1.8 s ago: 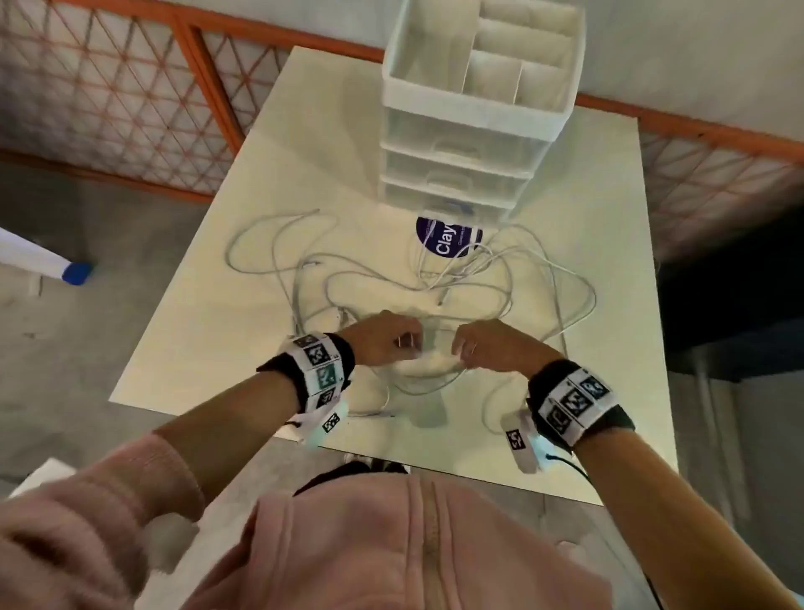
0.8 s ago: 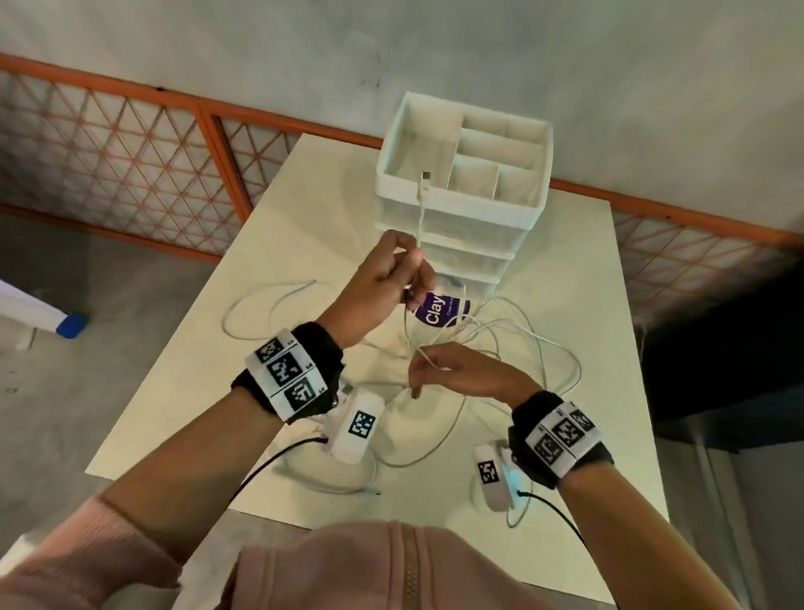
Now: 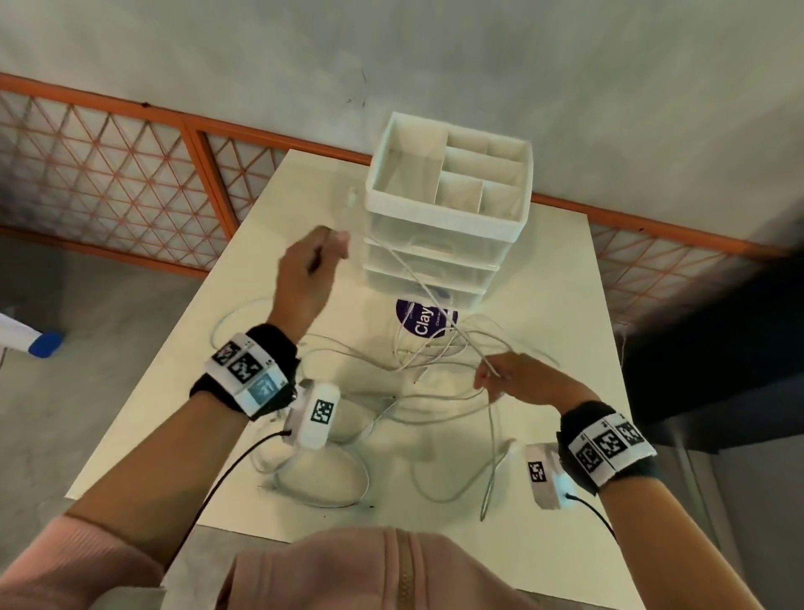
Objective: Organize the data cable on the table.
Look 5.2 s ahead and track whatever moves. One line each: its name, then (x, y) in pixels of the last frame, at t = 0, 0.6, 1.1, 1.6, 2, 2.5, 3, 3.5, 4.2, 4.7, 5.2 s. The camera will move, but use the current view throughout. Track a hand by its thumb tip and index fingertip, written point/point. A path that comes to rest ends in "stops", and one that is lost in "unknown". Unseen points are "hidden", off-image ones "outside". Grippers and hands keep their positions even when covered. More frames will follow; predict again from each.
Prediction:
bunch of white data cables: (433, 340) (421, 337) (429, 327) (429, 327) (424, 347) (427, 351) (407, 401) (387, 403) (415, 373) (420, 367) (425, 375)
left hand: (343, 234)/(346, 259) (423, 303)/(433, 331) (388, 258)/(383, 283) (366, 291)/(359, 306) (365, 307)/(357, 324) (368, 313)/(361, 330) (357, 353)/(359, 372) (351, 369)/(355, 383) (412, 335)/(414, 341) (418, 333)/(419, 344) (406, 337)/(405, 348)
right hand: (484, 381)/(478, 388) (455, 328)/(434, 327) (489, 355)/(490, 362) (537, 308)/(528, 322) (505, 364)/(505, 371) (523, 326)/(525, 340) (545, 447)/(529, 455) (450, 432)/(447, 430) (471, 363)/(463, 355) (451, 370)/(452, 371) (456, 343)/(459, 341)

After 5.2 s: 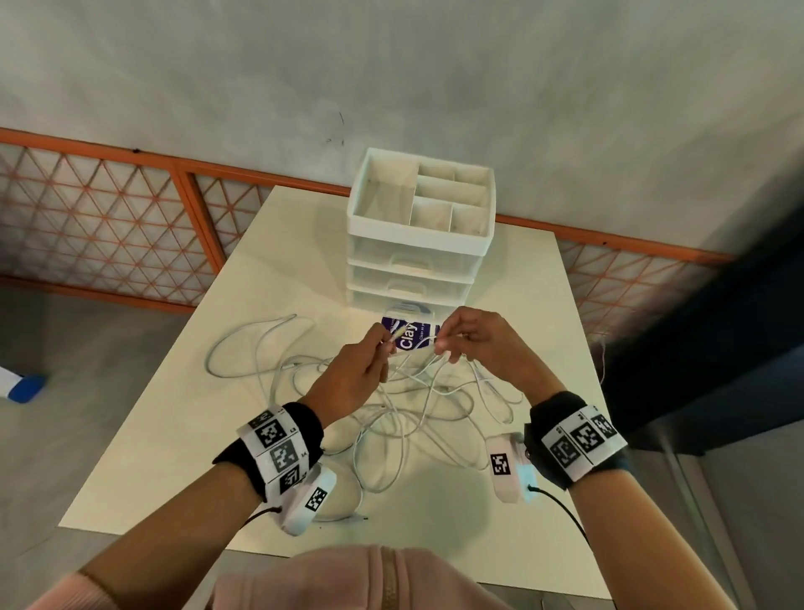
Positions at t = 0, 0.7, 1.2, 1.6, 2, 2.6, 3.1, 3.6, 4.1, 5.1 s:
bunch of white data cables: (408, 377) (380, 361) (408, 361) (404, 322) (413, 350) (415, 343) (413, 425) (393, 405) (386, 366) (402, 363)
left hand: (390, 343)/(389, 354) (380, 271)/(389, 292) (413, 356)/(402, 336) (310, 286)/(305, 301) (408, 327)/(412, 296) (351, 307)/(355, 317) (363, 470)/(358, 447) (389, 370)/(382, 377) (394, 295)/(387, 318) (399, 362)/(390, 344)
right hand: (436, 346)/(438, 343) (369, 381)/(367, 384) (427, 330)/(429, 349) (490, 330)/(490, 345) (421, 313)/(420, 329) (507, 354)/(522, 369) (502, 456)/(512, 459) (501, 379)/(494, 374) (395, 339)/(396, 325) (401, 339)/(414, 350)

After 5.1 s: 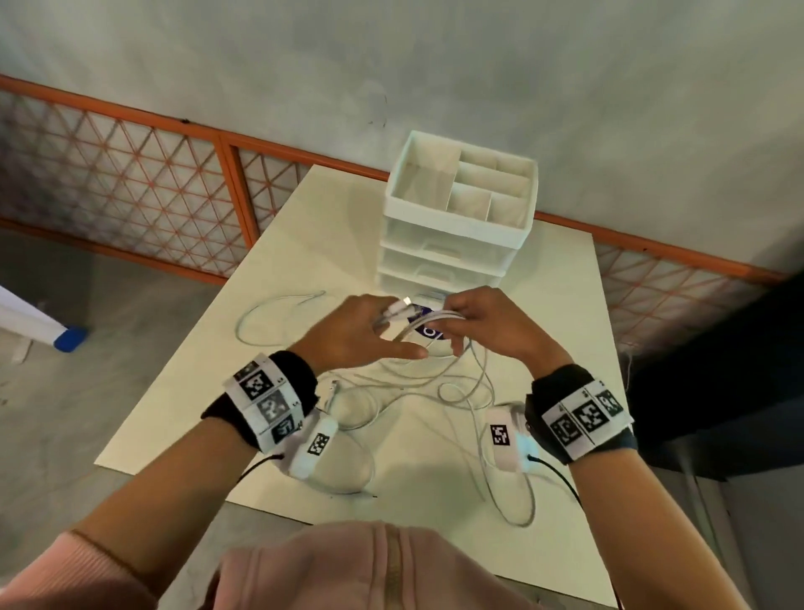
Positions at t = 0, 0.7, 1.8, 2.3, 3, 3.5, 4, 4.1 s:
bunch of white data cables: (427, 346) (445, 279) (419, 297) (446, 296) (435, 266) (422, 274) (454, 271) (450, 265)
left hand: (425, 345)/(416, 327) (388, 230)/(382, 251) (373, 290)/(357, 256) (426, 250)/(422, 258) (404, 208)/(394, 216) (378, 197)/(369, 200) (436, 221)/(426, 213) (427, 203)/(418, 196)
right hand: (429, 322)/(440, 335) (483, 310)/(476, 308) (459, 309)/(454, 330) (471, 269)/(439, 313) (446, 314)/(453, 296) (485, 359)/(479, 352) (422, 304)/(424, 266) (424, 281)/(427, 286)

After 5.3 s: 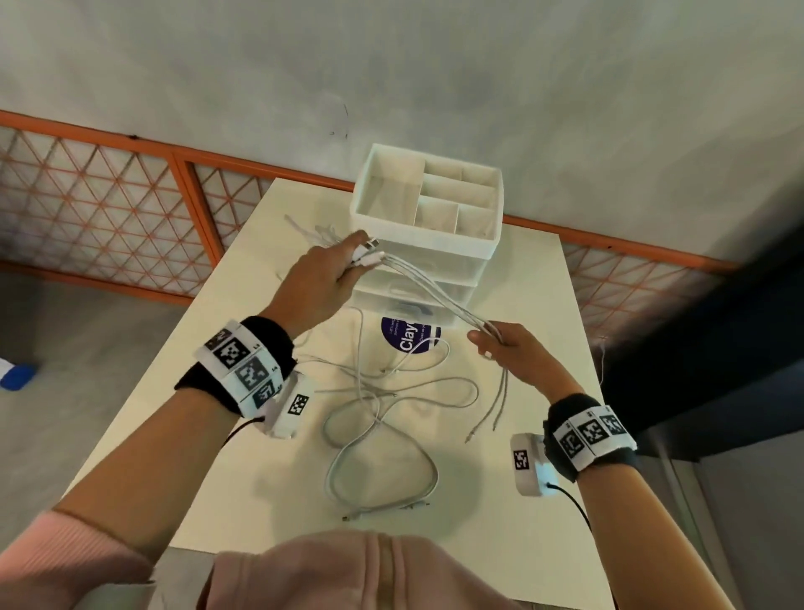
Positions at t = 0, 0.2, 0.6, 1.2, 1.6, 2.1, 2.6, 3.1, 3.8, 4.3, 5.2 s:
bunch of white data cables: (427, 287) (437, 318) (423, 372) (387, 403) (391, 381) (399, 351) (432, 346) (407, 272) (426, 324) (421, 233) (424, 307)
left hand: (374, 257)/(368, 248) (389, 305)/(386, 289) (397, 349)/(394, 336) (415, 359)/(403, 355) (415, 312)/(410, 331) (374, 242)/(385, 282) (417, 356)/(385, 374) (331, 255)/(317, 279) (419, 318)/(400, 331) (348, 199)/(342, 233) (377, 290)/(374, 274)
right hand: (469, 332)/(484, 353) (481, 356)/(496, 343) (422, 491)/(425, 478) (433, 434)/(437, 430) (411, 365)/(414, 362) (391, 382)/(408, 400) (439, 333)/(456, 343) (473, 332)/(491, 351) (427, 275)/(430, 311) (465, 347)/(482, 366) (444, 361)/(443, 366)

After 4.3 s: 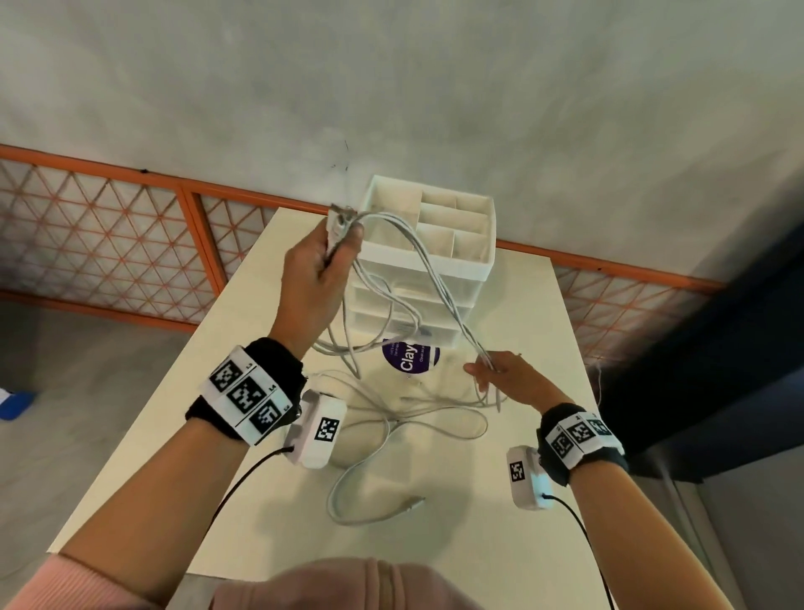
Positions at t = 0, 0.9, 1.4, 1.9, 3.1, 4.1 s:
bunch of white data cables: (421, 258) (424, 327) (422, 328) (403, 344) (404, 340) (436, 298)
left hand: (355, 228)/(351, 258) (380, 311)/(376, 296) (378, 312)/(376, 304) (405, 308)/(391, 306) (395, 249)/(406, 279) (420, 294)/(409, 306)
right hand: (464, 365)/(480, 383) (444, 380)/(443, 385) (422, 397)/(423, 397) (407, 324)/(421, 313) (383, 372)/(386, 311) (429, 308)/(444, 294)

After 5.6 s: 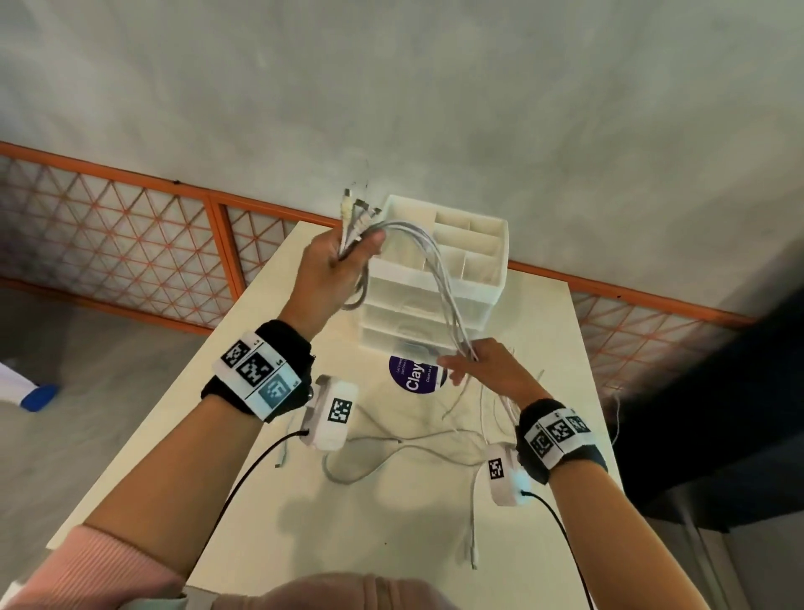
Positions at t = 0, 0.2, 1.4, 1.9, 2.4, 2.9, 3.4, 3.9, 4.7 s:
bunch of white data cables: (433, 258) (411, 288) (445, 314) (420, 345) (421, 356) (382, 367) (367, 363) (355, 371) (423, 323)
left hand: (380, 231)/(381, 248) (332, 264)/(321, 275) (394, 295)/(377, 294) (371, 321)/(355, 316) (367, 346)/(352, 342) (385, 337)/(390, 349) (385, 298)/(378, 339) (344, 253)/(317, 294) (366, 298)/(364, 305)
right hand: (439, 358)/(455, 379) (458, 357)/(479, 372) (472, 359)/(501, 374) (453, 388)/(471, 347) (390, 443)/(381, 436) (394, 348)/(398, 340) (353, 386)/(368, 316) (394, 400)/(414, 400) (427, 391)/(453, 395)

